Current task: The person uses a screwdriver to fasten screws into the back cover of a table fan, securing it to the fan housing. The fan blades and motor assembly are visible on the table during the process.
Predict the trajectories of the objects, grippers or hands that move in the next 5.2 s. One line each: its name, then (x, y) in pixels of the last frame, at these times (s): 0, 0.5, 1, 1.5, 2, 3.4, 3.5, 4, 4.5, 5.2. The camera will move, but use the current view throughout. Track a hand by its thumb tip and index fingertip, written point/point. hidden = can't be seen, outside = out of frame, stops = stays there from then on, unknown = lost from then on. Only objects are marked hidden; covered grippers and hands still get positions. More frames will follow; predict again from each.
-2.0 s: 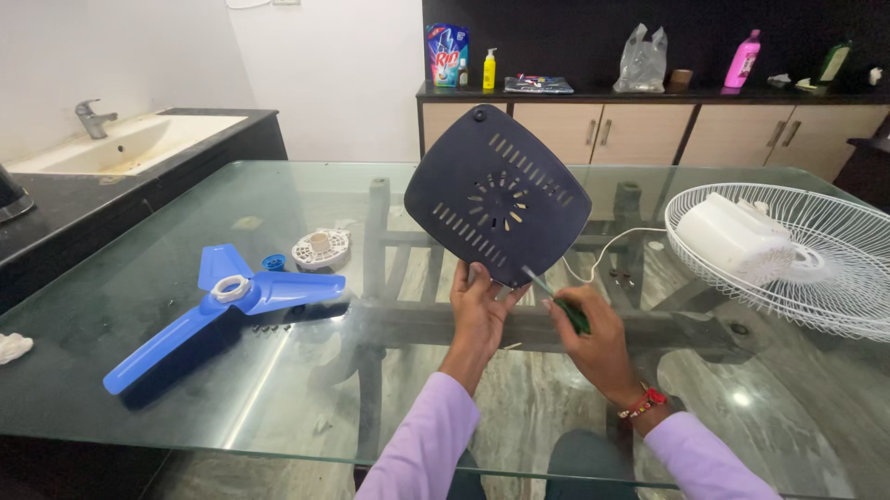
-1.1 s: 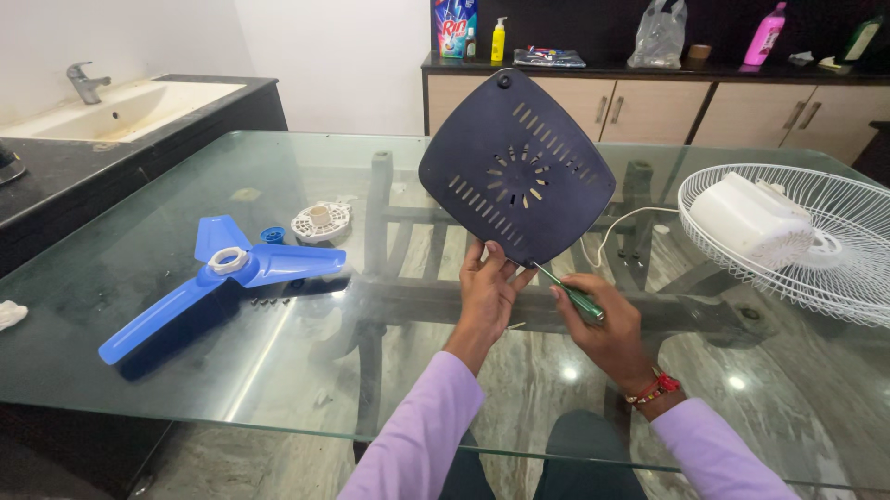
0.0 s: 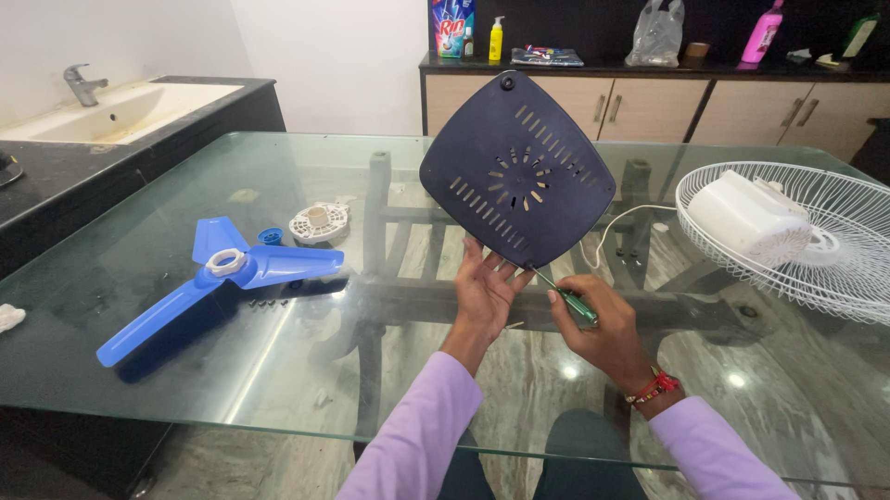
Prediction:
green-handled screwdriver: (567, 299) (538, 305) (589, 294) (567, 298) (623, 276) (559, 293) (556, 293) (557, 282) (546, 283) (555, 291)
left hand: (480, 239)/(495, 230) (436, 246)/(496, 223) (439, 244)/(498, 224) (441, 243)/(501, 223) (509, 248)/(498, 222) stops
right hand: (550, 296)/(559, 283) (525, 315)/(526, 293) (573, 285)/(556, 291) (546, 296)/(541, 292) (597, 265)/(595, 262) (545, 293)/(557, 285) (542, 291)/(556, 287) (547, 282)/(558, 277) (553, 300)/(556, 298) (551, 296)/(556, 281)

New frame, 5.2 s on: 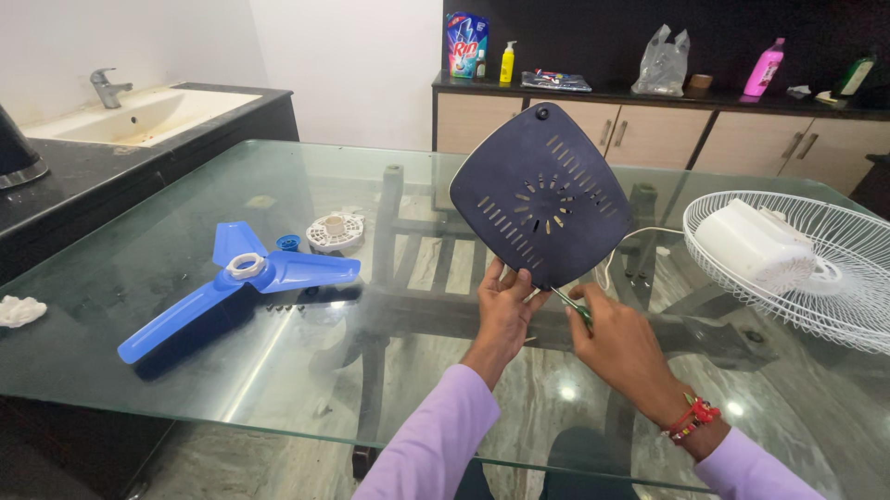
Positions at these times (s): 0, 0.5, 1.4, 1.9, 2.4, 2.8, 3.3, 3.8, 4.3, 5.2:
right hand: (570, 312)/(576, 297) (569, 307)/(574, 300) (570, 319)/(565, 302) (563, 312)/(566, 299) (561, 309)/(561, 304) (560, 298)/(559, 312) (569, 323)/(561, 299) (559, 313)/(563, 303) (563, 308)/(569, 304) (576, 322)/(562, 298)

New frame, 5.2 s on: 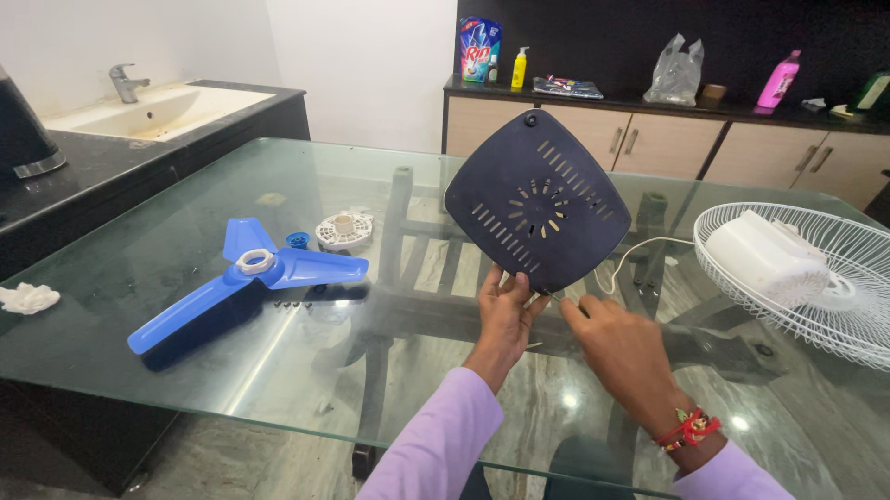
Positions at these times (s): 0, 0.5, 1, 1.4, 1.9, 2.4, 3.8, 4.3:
green-handled screwdriver: (572, 306) (583, 319) (578, 313) (567, 306) (569, 304) (584, 319) (566, 301) (581, 317)
right hand: (583, 330)/(570, 305) (573, 322)/(578, 312) (566, 311)/(570, 306) (565, 317)/(569, 306) (573, 319)/(570, 304) (570, 314)/(573, 309) (571, 318)/(569, 301) (564, 312)/(569, 310)

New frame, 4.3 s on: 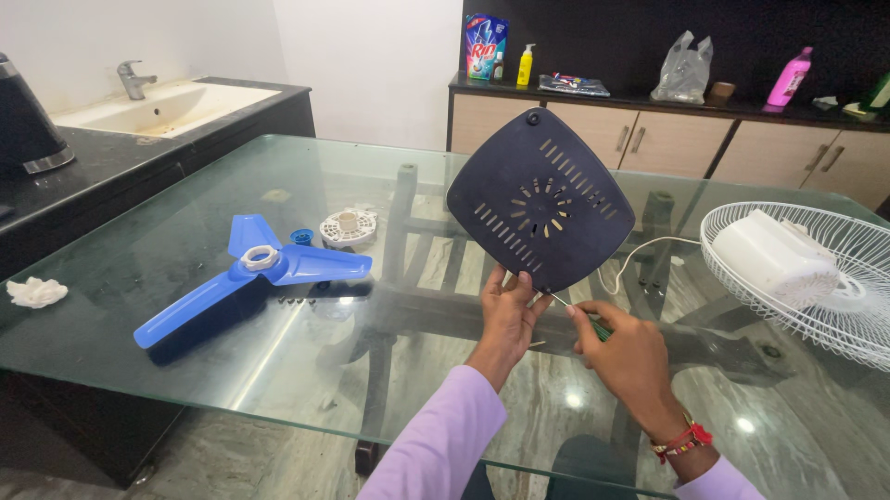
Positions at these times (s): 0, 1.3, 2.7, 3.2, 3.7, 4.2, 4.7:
green-handled screwdriver: (585, 319) (562, 302) (587, 333) (585, 328) (583, 329) (578, 324) (589, 322)
right hand: (568, 314)/(573, 312) (580, 320)/(563, 296) (572, 332)/(587, 320) (570, 328)/(581, 314) (568, 329)/(576, 313) (589, 344)/(569, 325) (579, 330)/(585, 313)

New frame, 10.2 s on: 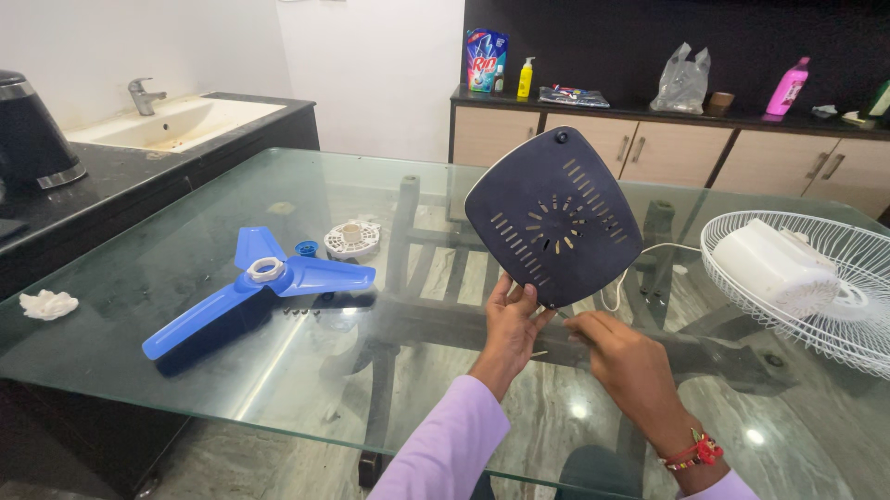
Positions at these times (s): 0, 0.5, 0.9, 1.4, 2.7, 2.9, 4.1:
right hand: (587, 342)/(571, 323) (572, 333)/(585, 318) (569, 333)/(582, 318) (571, 338)/(578, 321) (575, 339)/(578, 320) (569, 335)/(579, 317) (592, 344)/(580, 321)

